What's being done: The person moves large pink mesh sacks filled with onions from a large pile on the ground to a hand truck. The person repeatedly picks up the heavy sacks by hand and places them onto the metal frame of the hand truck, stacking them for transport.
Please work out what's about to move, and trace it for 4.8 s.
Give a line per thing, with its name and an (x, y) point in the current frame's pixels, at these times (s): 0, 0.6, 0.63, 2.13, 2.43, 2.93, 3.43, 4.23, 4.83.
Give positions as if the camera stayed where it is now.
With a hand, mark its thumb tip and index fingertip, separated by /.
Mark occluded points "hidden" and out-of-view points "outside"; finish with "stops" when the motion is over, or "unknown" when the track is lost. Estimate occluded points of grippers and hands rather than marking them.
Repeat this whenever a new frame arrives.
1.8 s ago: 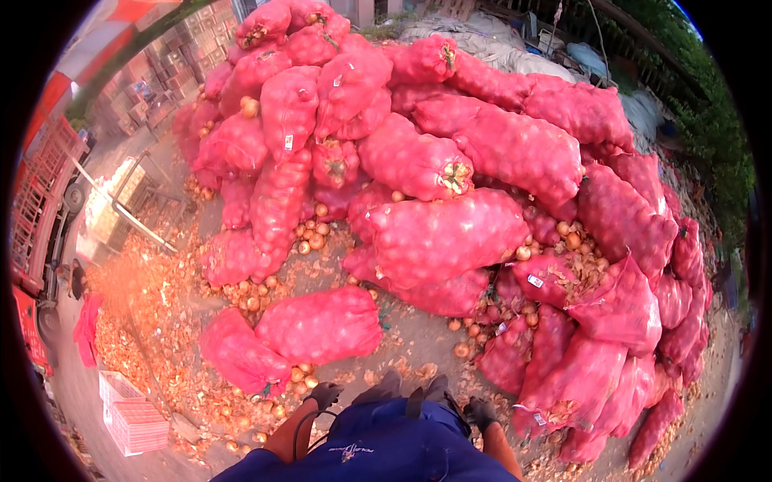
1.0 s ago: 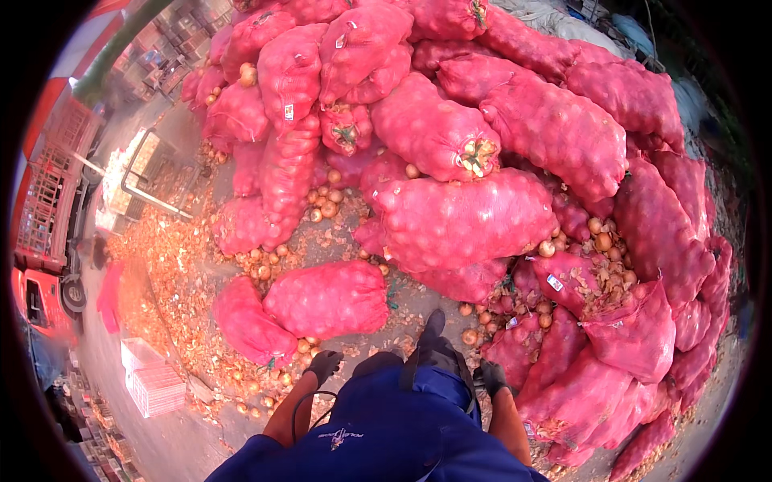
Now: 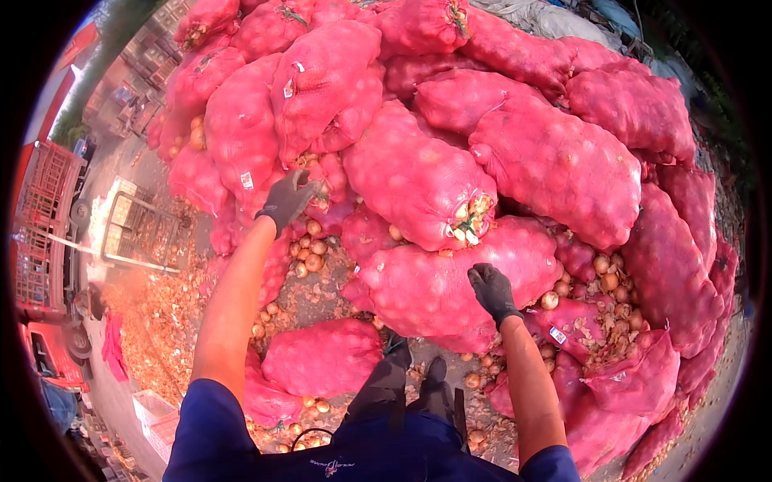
left hand: (314, 187)/(304, 176) (306, 62)/(289, 53) (304, 58)/(286, 49) (333, 64)/(321, 54) (334, 66)/(323, 56) (343, 77)/(336, 69) (322, 58)/(310, 53) (344, 77)/(332, 58) (308, 90)/(299, 67)
right hand: (471, 273)/(476, 270) (432, 177)/(442, 162) (430, 176)/(440, 162) (438, 177)/(443, 163) stops

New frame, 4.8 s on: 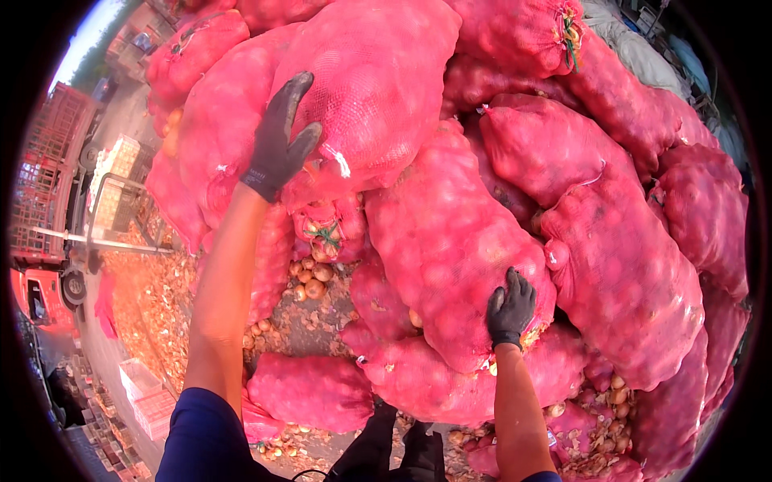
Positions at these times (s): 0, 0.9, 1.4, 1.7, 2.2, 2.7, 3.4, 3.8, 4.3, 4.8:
large pink mesh onion sack: (368, 90) (378, 87) (382, 90) (388, 92) (390, 88) (401, 85) (389, 93) (363, 117) (338, 135) (377, 188)
left hand: (323, 127)/(309, 77) (348, 157)/(343, 101) (335, 142)/(341, 110) (353, 153)/(357, 115) (314, 132)/(327, 134) (338, 140)/(354, 129) (328, 124)/(341, 140) (354, 135)/(361, 157) (366, 131)/(371, 147) (368, 140)/(363, 143)

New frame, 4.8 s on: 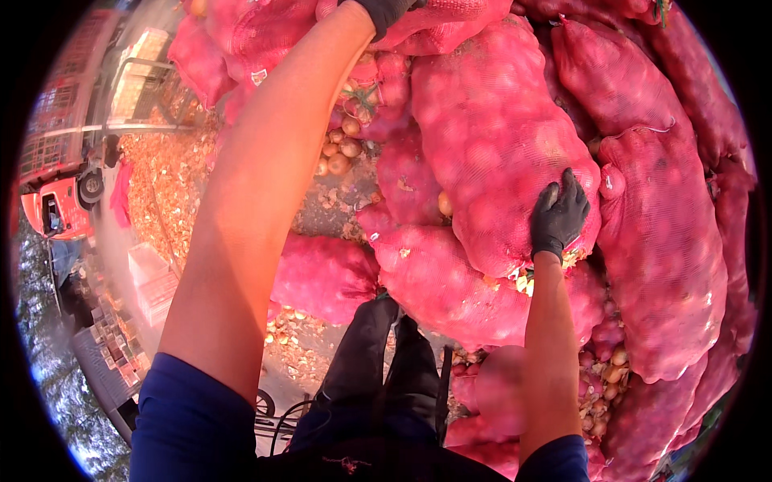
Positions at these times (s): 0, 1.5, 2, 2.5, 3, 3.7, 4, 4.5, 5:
large pink mesh onion sack: (440, 22) outside outside outside outside outside outside outside outside
left hand: outside outside (410, 62)/(409, 74) (427, 96)/(414, 104) (415, 126)/(413, 125) (426, 125)/(412, 126) (421, 120)/(410, 123) (436, 123)/(418, 124) (416, 148)/(394, 150)
right hand: (555, 185)/(569, 172) outside outside outside (392, 21)/outside unknown

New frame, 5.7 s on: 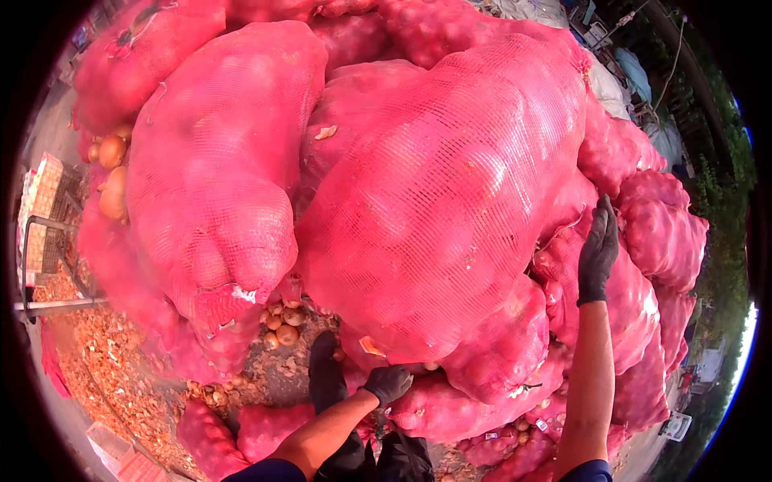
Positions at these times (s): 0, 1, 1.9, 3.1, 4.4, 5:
large pink mesh onion sack: (440, 199) (437, 210) (468, 216) stops
left hand: (412, 379)/(403, 379) (373, 371)/(367, 356) (249, 186)/(232, 158) (247, 148)/(230, 129) (403, 191)/(360, 173) (393, 146)/(353, 130)
right hand: (603, 213)/(604, 196) (497, 172)/(517, 134) (442, 132)/(452, 111) (444, 468)/(440, 465) outside outside

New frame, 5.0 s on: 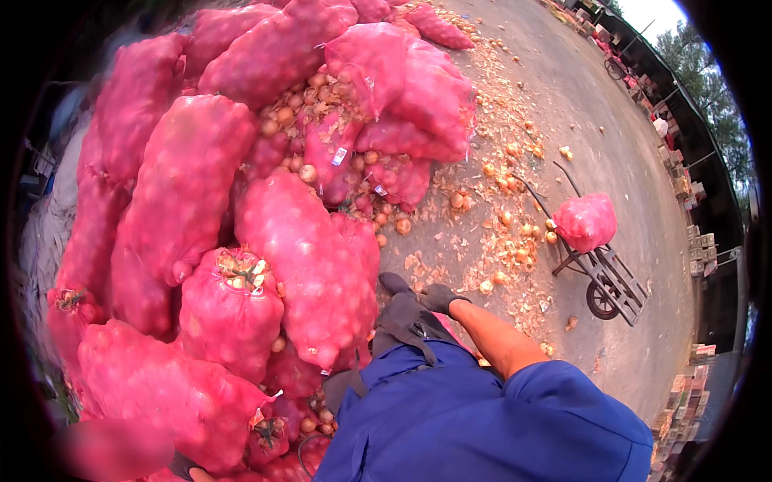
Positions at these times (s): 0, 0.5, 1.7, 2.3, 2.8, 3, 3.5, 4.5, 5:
left hand: (162, 445)/(170, 458) (164, 444)/(172, 457) (323, 323)/(316, 329) (331, 277)/(324, 283) (333, 335)/(329, 340) (340, 321)/(336, 327) (365, 228)/(358, 234) (396, 154)/(385, 156) (431, 90)/(422, 81)
right hand: (418, 299)/(422, 298) (407, 300)/(412, 299) (467, 245)/(467, 253) (480, 279)/(480, 287) (474, 307)/(472, 315) (477, 311)/(478, 318) (497, 220)/(495, 227) (504, 197)/(501, 201) (505, 188)/(501, 193)

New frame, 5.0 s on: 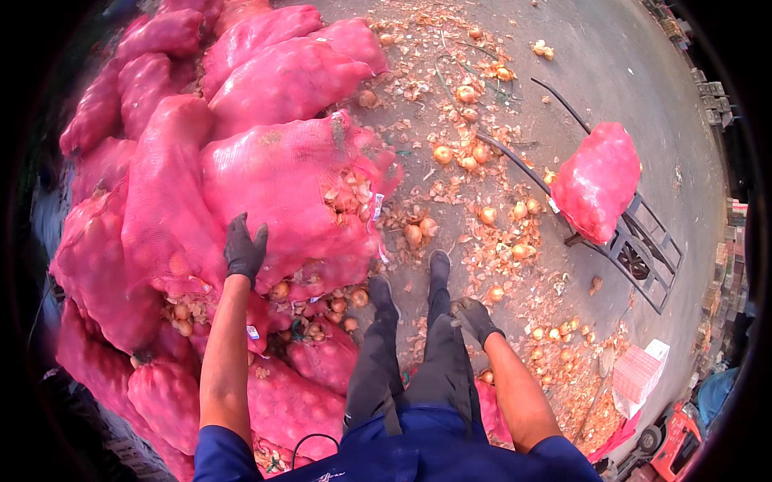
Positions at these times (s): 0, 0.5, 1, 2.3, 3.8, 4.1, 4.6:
torn pink mesh onion sack: (296, 193) (296, 193) (300, 185) (309, 185) (307, 198) (317, 201) (311, 204)
dirt-stained pink mesh onion sack: (326, 251) (326, 251) (354, 149) (368, 164) (384, 182) (387, 207) (346, 264)
left hand: (262, 227)/(243, 213) (269, 169)/(246, 153) (268, 169)/(248, 152) (270, 157)/(251, 143) (314, 222)/(289, 197) (302, 199)/(290, 181) (292, 176)/(280, 178)
right hand: (453, 305)/(451, 307) (420, 203)/(420, 203) (381, 139)/(383, 138) (375, 139)/(377, 138) (403, 179)/(403, 177) (405, 183)/(405, 179) (403, 250)/(404, 239)

